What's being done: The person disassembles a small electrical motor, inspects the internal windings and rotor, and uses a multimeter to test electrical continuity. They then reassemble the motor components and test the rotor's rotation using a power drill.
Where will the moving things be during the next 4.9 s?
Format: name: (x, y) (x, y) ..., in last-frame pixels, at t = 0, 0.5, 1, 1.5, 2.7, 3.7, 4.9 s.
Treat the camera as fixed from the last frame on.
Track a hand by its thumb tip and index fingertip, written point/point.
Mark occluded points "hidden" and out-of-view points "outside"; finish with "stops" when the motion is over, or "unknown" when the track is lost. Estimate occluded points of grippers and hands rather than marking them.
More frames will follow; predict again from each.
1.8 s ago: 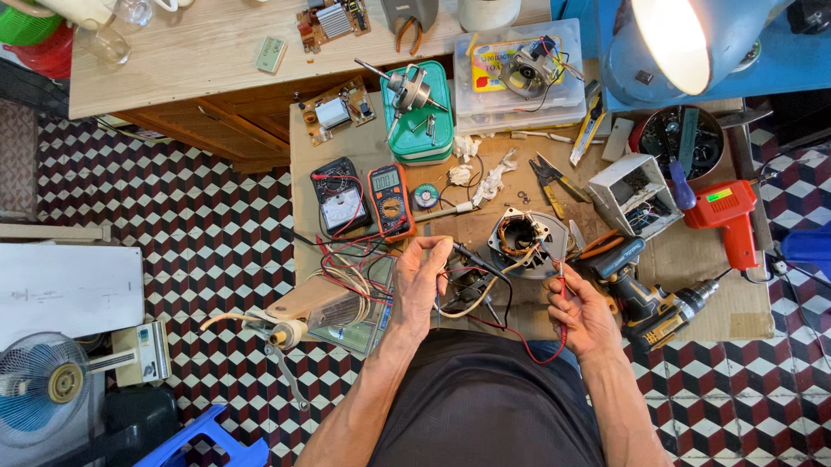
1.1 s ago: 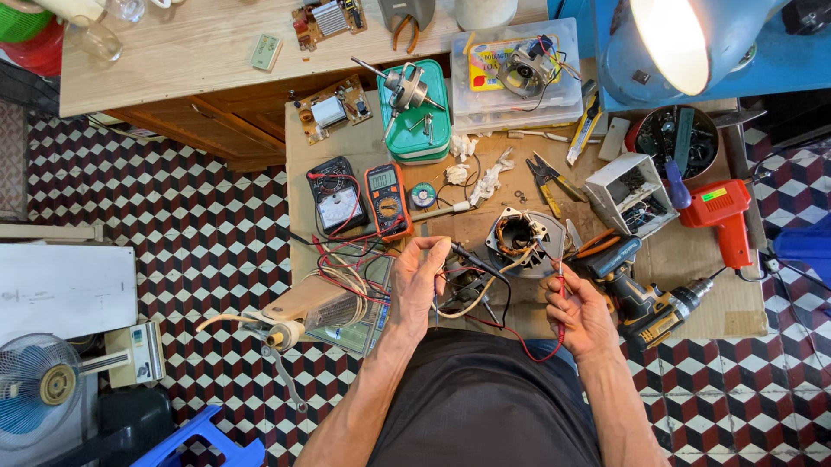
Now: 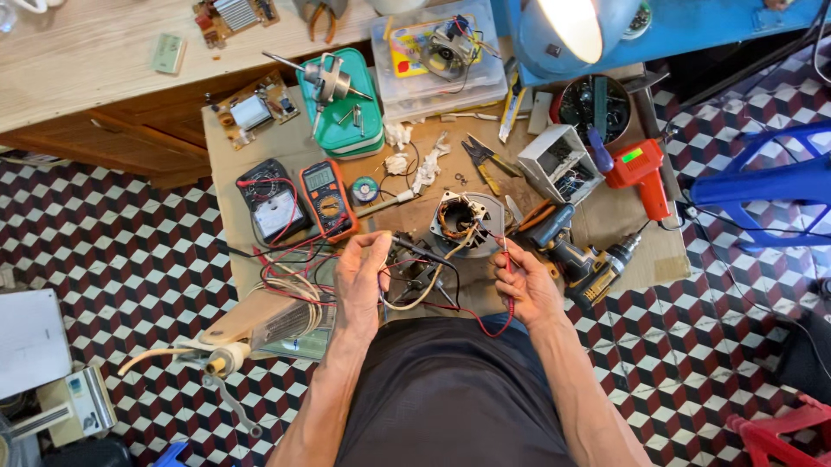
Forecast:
motor stator with copper windings and cream lead: (457, 217) (457, 217) (457, 217) (457, 217) (457, 217) (457, 217) (436, 190)
red multimeter probe: (506, 258) (482, 278) (564, 266) (580, 243) (407, 278) (356, 244) hidden
black multimeter probe: (413, 248) (416, 251) (552, 242) (574, 207) (376, 244) (371, 220) (371, 220)
left hand: (385, 240)/(385, 240) (387, 237)/(388, 238) (301, 218)/(317, 211) (464, 274)/(461, 258) (377, 344)/(374, 338) (333, 346)/(304, 332) (460, 201)/(451, 175)
right hand: (513, 250)/(501, 242) (462, 282)/(459, 258) (549, 268)/(546, 281) (571, 222)/(562, 228) (378, 283)/(386, 280) (353, 258)/(357, 255) (570, 284)/(560, 276)

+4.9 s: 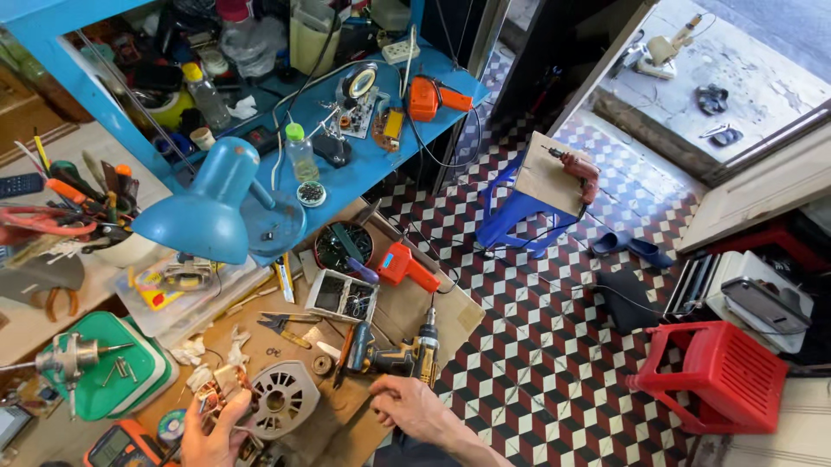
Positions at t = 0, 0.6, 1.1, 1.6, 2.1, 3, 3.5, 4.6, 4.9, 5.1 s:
motor stator with copper windings and cream lead: (226, 394) (220, 434) (240, 447) (242, 443) (249, 412) (251, 375) (242, 371) (249, 359) (254, 356) (257, 359)
left hand: (244, 394)/(231, 373) outside/(214, 435) outside/(223, 448) outside/(237, 440) (175, 442)/(241, 396) (191, 383)/(241, 352) (185, 372)/(232, 344) (251, 354)/(191, 341) (252, 357)/(189, 334) (252, 363)/(196, 328)
right hand: (378, 398)/(373, 394) (289, 425)/(276, 417) (247, 457)/(238, 436) outside/(203, 448) (294, 389)/(294, 381) (244, 338)/(235, 346) (235, 327)/(230, 339) (271, 304)/(251, 325) (266, 312)/(256, 328) (262, 314)/(254, 331)

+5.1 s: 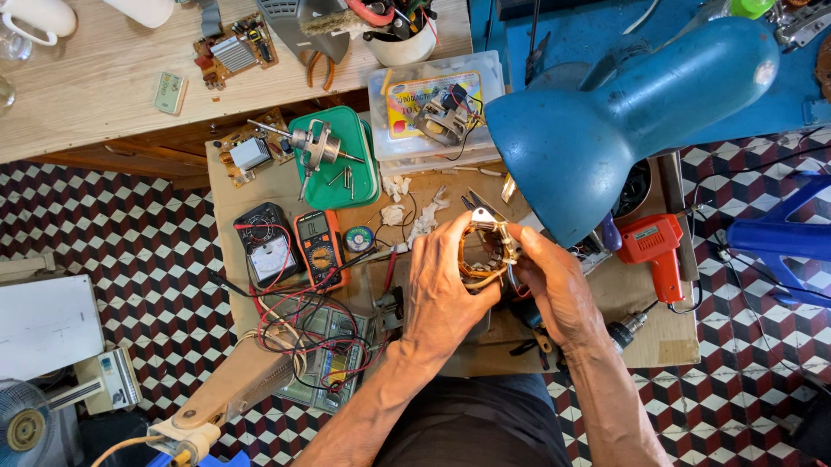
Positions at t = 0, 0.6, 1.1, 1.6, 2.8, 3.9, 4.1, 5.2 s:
motor stator with copper windings and cream lead: (483, 252) (477, 263) (471, 267) (473, 279) (474, 280) (470, 281) (470, 284) (447, 342)
left hand: (492, 280)/(469, 213) (487, 286)/(464, 232) (481, 295)/(449, 231) (478, 307)/(446, 235) (481, 313)/(460, 249) (477, 316)/(448, 246) (478, 316)/(449, 247) (416, 387)/(448, 303)
right hand: (531, 232)/(501, 227) (500, 266)/(504, 241) (524, 253)/(507, 233) (516, 263)/(491, 253) (512, 280)/(506, 274) (514, 283)/(508, 284) (512, 283)/(505, 289) (446, 387)/(481, 299)

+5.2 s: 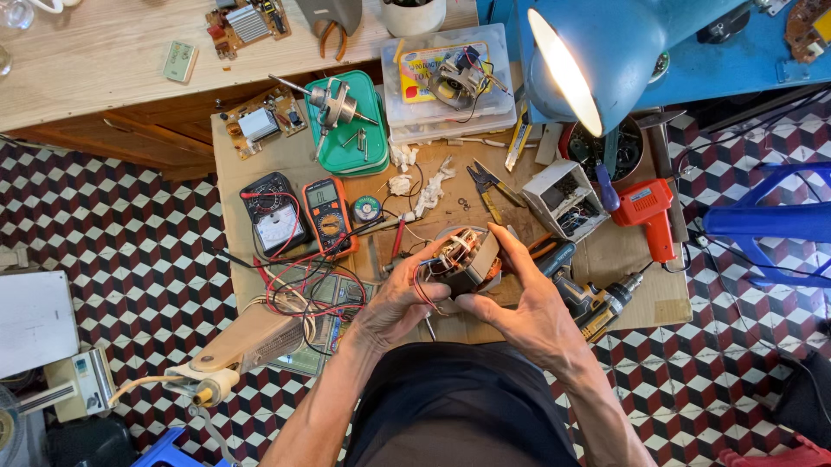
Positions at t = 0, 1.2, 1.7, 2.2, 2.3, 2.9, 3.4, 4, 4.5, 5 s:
motor stator with copper windings and cream lead: (466, 261) (468, 261) (465, 258) (468, 259) (468, 259) (468, 259) (468, 259) (468, 259) (468, 259) (490, 251)
large red-handled scissors: hidden hidden hidden outside outside outside outside (345, 92) (578, 294) (615, 314)
left hand: (441, 294)/(463, 235) (465, 288)/(468, 235) (462, 288)/(469, 234) (443, 269)/(433, 218) (420, 217)/(422, 194) outside outside (373, 204)/(339, 187) (501, 386)/(495, 361) (507, 275)/(494, 264)
right hand: (466, 303)/(495, 227) (546, 314)/(552, 305) (541, 311)/(549, 301) (553, 283)/(547, 277) (551, 262)/(542, 275) (455, 194)/(458, 157) (469, 230)/(469, 216) (544, 170)/(482, 187) (553, 336)/(545, 308) (594, 328)/(605, 328)

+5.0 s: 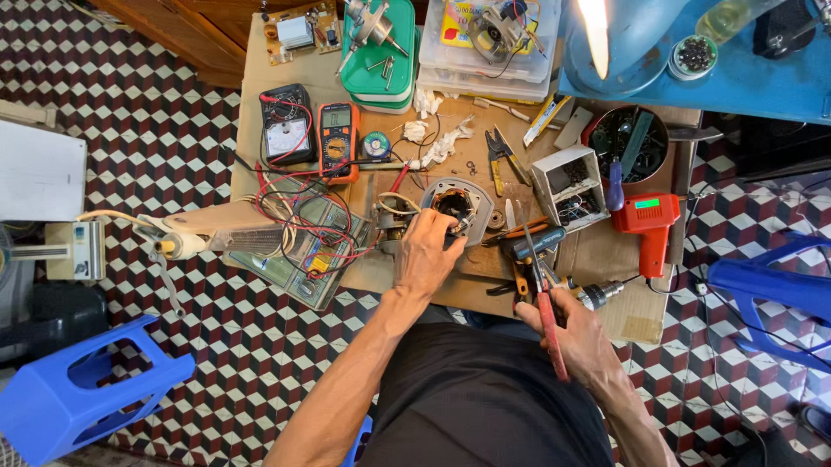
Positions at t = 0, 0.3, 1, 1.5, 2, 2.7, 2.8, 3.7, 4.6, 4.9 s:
large red-handled scissors: (543, 298) (542, 294) (535, 287) (524, 292) (520, 286) (521, 280) (521, 279) (519, 276) (517, 271) (513, 269)
left hand: (463, 239)/(453, 225) (460, 237)/(454, 223) (454, 225)/(451, 223) stops
right hand: (522, 308)/(536, 315) (522, 305)/(537, 307) (524, 302)/(534, 326) (510, 308)/(528, 331) (508, 313)/(533, 297) (522, 280)/(512, 307) (522, 280)/(509, 300) (513, 282)/(513, 307) (507, 289)/(540, 283) (505, 288)/(536, 282)

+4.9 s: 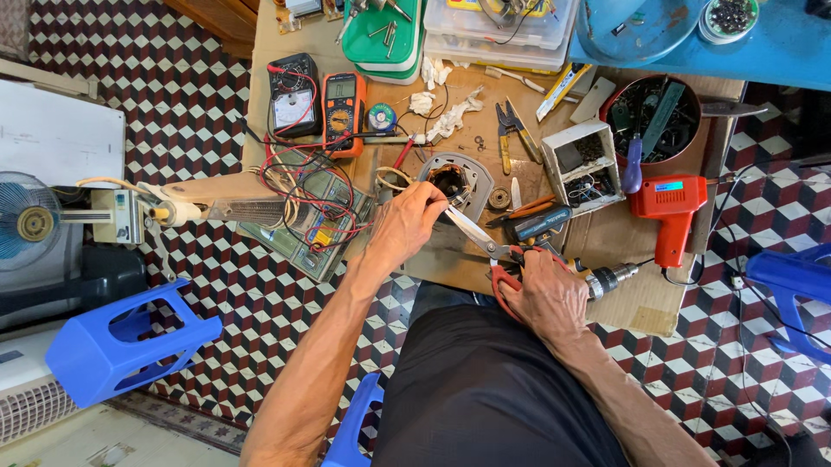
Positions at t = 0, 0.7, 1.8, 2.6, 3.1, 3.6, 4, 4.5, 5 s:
large red-handled scissors: (499, 254) (501, 254) (574, 261) (525, 255) (522, 254) (512, 250) (509, 243) (502, 246) (498, 245)
left hand: (443, 204)/(437, 200) (448, 212)/(440, 194) (444, 205)/(439, 187) (452, 199)/(446, 195) (452, 189)/(442, 191) (451, 190)/(451, 173) (451, 184)/(450, 165) (464, 181)/(463, 164) (465, 181)/(466, 164)
right hand: (495, 274)/(529, 268) (494, 274)/(526, 265) (549, 272)/(569, 291) (508, 274)/(533, 277) (509, 274)/(532, 277) (500, 273)/(528, 267) (501, 258)/(531, 250) (493, 263)/(523, 250) (490, 258)/(520, 249)

